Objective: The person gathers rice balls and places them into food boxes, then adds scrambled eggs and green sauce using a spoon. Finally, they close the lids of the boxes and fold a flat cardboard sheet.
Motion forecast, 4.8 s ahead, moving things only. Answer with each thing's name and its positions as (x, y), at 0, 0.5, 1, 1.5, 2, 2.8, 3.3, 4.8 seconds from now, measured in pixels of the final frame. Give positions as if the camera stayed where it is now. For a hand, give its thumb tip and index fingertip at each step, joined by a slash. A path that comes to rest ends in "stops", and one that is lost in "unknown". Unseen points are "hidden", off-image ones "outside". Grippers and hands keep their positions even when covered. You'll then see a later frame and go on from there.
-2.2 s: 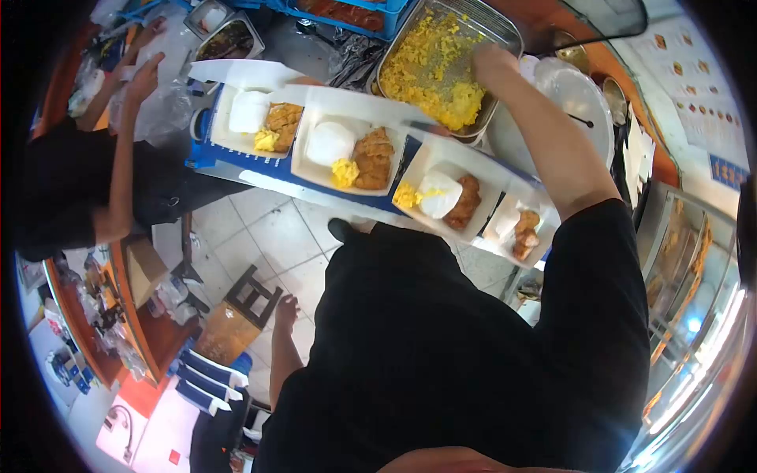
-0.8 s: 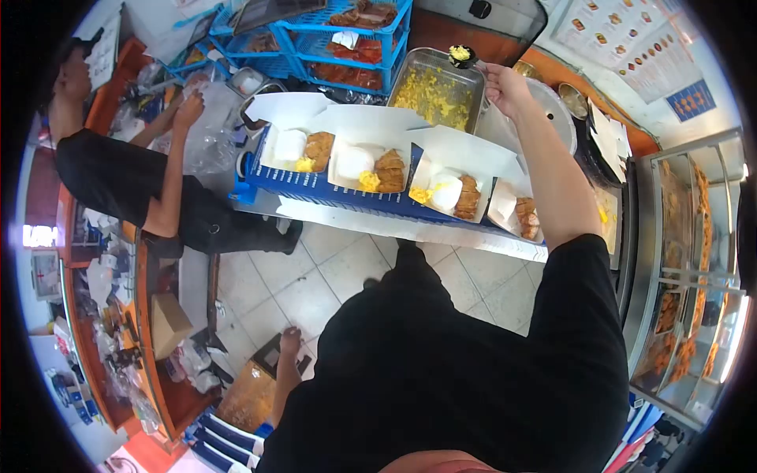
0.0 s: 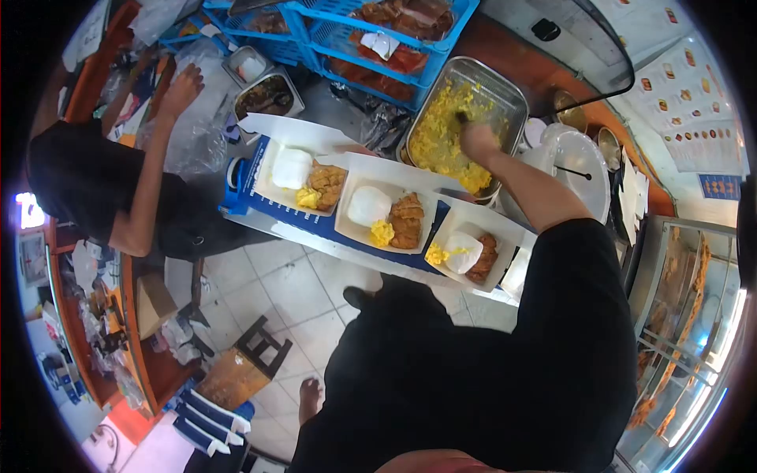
black egg serving scoop: (462, 119) (429, 136) (615, 245) (543, 284) (507, 138) stops
plastic-lined green sauce bucket: (570, 175) (570, 175) (570, 175) (570, 175) (570, 175) (582, 172) (686, 332) (317, 457)
left hand: (317, 375)/(315, 370) (314, 337)/(308, 329) (281, 346)/(281, 342) (264, 341)/(265, 337) (417, 333)/(418, 317) (525, 299)/(533, 270) (617, 433)/(614, 412) outside
right hand: (462, 136)/(466, 136) (455, 138)/(454, 140) (631, 304)/(620, 312) (538, 330)/(545, 320) (606, 175)/(603, 154) (633, 185)/(629, 179) unknown

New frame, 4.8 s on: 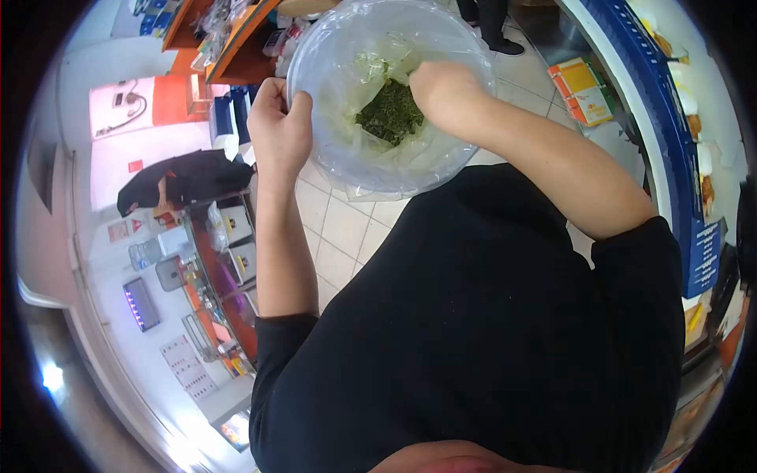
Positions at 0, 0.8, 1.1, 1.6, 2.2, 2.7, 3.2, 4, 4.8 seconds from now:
plastic-lined green sauce bucket: (390, 97) (445, 64) (523, 77) (533, 96) (471, 167) (491, 132) (489, 117) (503, 105) (565, 102)
long black spoon: hidden (488, 112) (597, 125) hidden outside hidden (658, 15) hidden (559, 133)
left hand: (299, 92)/(298, 92) (361, 42)/(351, 54) (451, 41)/(443, 50) (474, 77)/(468, 83) (439, 190)/(437, 199) (460, 151)/(458, 159) (451, 124)/(449, 130) (471, 103)/(471, 108) (514, 111)/(508, 115)
right hand: (433, 92)/(436, 93) (470, 94)/(461, 103) (604, 133)/(586, 135) unknown

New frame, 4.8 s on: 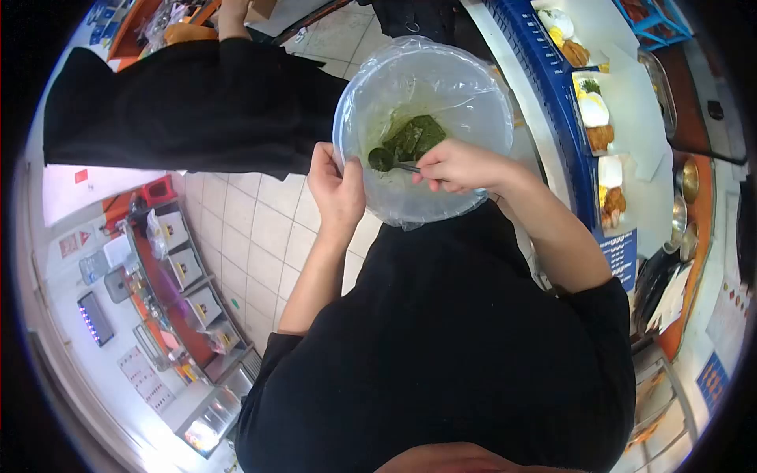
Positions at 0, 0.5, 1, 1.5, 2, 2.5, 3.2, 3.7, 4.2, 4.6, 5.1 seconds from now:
plastic-lined green sauce bucket: (423, 130) (426, 186) (458, 198) (538, 179) (521, 151) (447, 123) (491, 133) (487, 115) (428, 75) (410, 79) (397, 81)
long black spoon: (405, 166) (418, 164) (444, 149) (491, 174) (576, 199) (602, 160) (465, 120) (447, 131) (428, 116) (600, 145) (598, 105)
left hand: (351, 154)/(346, 159) (354, 198)/(344, 199) (379, 199)/(370, 198) (487, 172)/(479, 172) (485, 146)/(482, 150) (415, 139)/(412, 133) (440, 154)/(435, 159) (415, 136)/(410, 138) (337, 72)/(326, 76) (332, 65)/(331, 64) (329, 84)/(326, 85)
right hand: (423, 170)/(419, 181) (409, 203)/(410, 202) (438, 202)/(443, 203) (545, 239)/(527, 240) (650, 272)/(639, 266) (652, 211)/(654, 202) (548, 165)/(544, 168) (508, 155)/(504, 159) (415, 97)/(402, 106) (607, 138)/(590, 127) (621, 114)/(616, 113)

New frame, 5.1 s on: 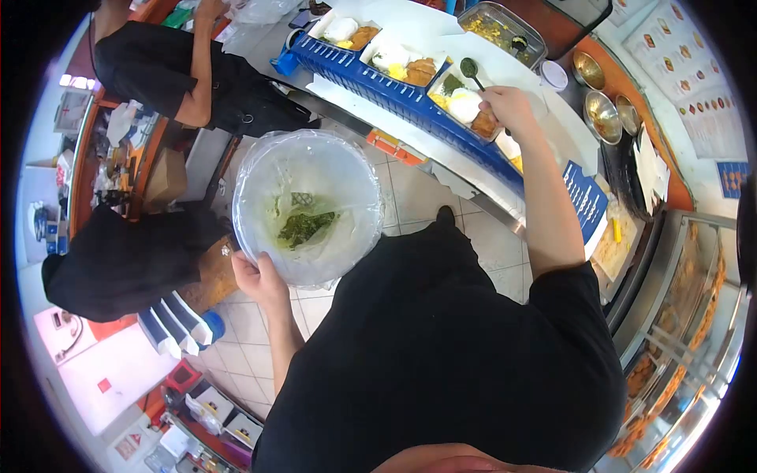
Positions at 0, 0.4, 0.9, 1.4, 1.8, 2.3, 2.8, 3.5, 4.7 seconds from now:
plastic-lined green sauce bucket: (307, 208) (359, 208) (389, 176) outside (605, 98) (578, 80) (579, 93) stops
long black spoon: (478, 82) (527, 114) (406, 151) (577, 101) stops
left hand: (261, 250)/(259, 252) (330, 242)/(327, 242) (358, 216)/(353, 215) outside (596, 50)/(588, 49) (565, 52)/(548, 49) outside outside outside
right hand: (485, 91)/(482, 92) (563, 122)/(553, 118) (537, 149)/(530, 128) (698, 114)/(706, 106) (665, 139)/(648, 120) (643, 103)/(630, 105) (617, 155)/(617, 167) (596, 133)/(604, 137) (530, 52)/(525, 47)

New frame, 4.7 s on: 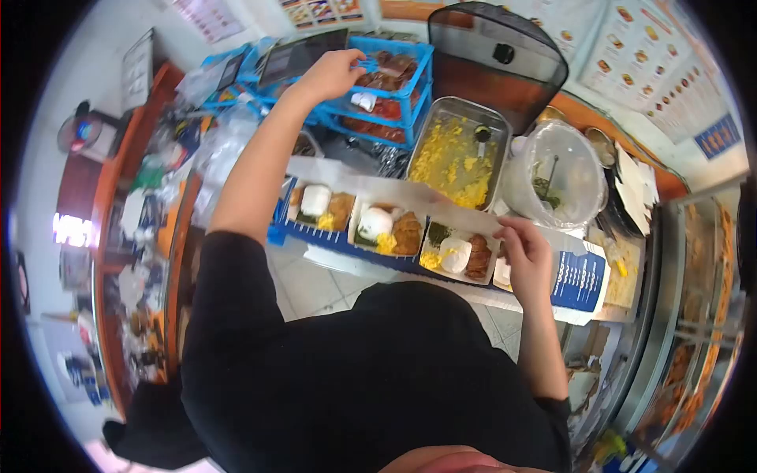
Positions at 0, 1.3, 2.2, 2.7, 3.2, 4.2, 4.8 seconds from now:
cardboard meal box with rice and chicken: (506, 272) (506, 272) (506, 272) (562, 287) (563, 283) (553, 264) (560, 272)
brown sauce packet: (376, 65) (319, 95) (453, 227) stops
brown sauce packet: hidden (632, 453) (589, 323) stops
left hand: (362, 62)/(364, 51) (355, 170)/(351, 167) (506, 317)/(498, 305) (533, 310)/(533, 298) (555, 292)/(557, 270) (541, 265)/(513, 243) (544, 250)/(531, 246)
right hand: (508, 228)/(501, 218) (645, 461)/(655, 449) (555, 299)/(564, 287) (586, 289)/(595, 279) (568, 293)/(576, 278) (575, 261)/(570, 251) (609, 265)/(594, 268)

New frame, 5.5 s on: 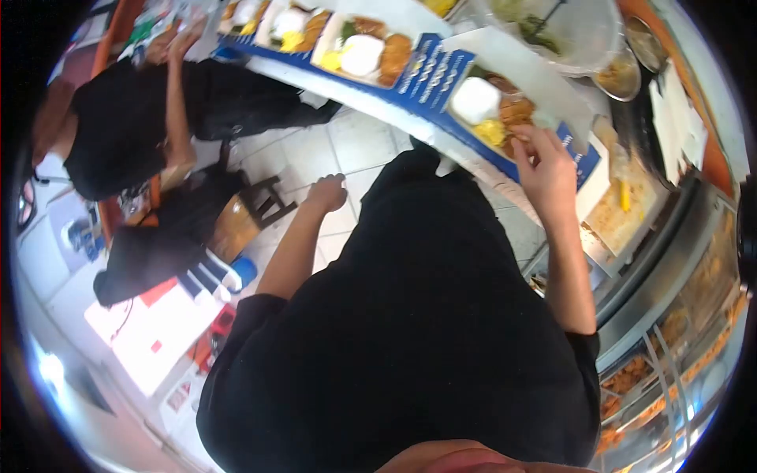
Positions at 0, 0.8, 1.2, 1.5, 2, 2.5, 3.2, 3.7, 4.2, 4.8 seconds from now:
left hand: (340, 187)/(339, 177) (303, 189)/(305, 182) (262, 71)/(267, 71) (266, 11)/(273, 8) (264, 190)/(269, 186) (262, 185)/(266, 182) (289, 197)/(289, 200) (280, 196)/(284, 197) (203, 62)/(211, 61) (222, 128)/(225, 130)
right hand: (517, 140)/(521, 128) (284, 39)/(290, 31) (242, 23)/(250, 18) (234, 8)/(242, 0) (279, 19)/(290, 13) (307, 17)/(316, 17) (160, 17)/(182, 10) (135, 67)/(141, 43) (87, 133)/(86, 123) (127, 128)/(120, 99)

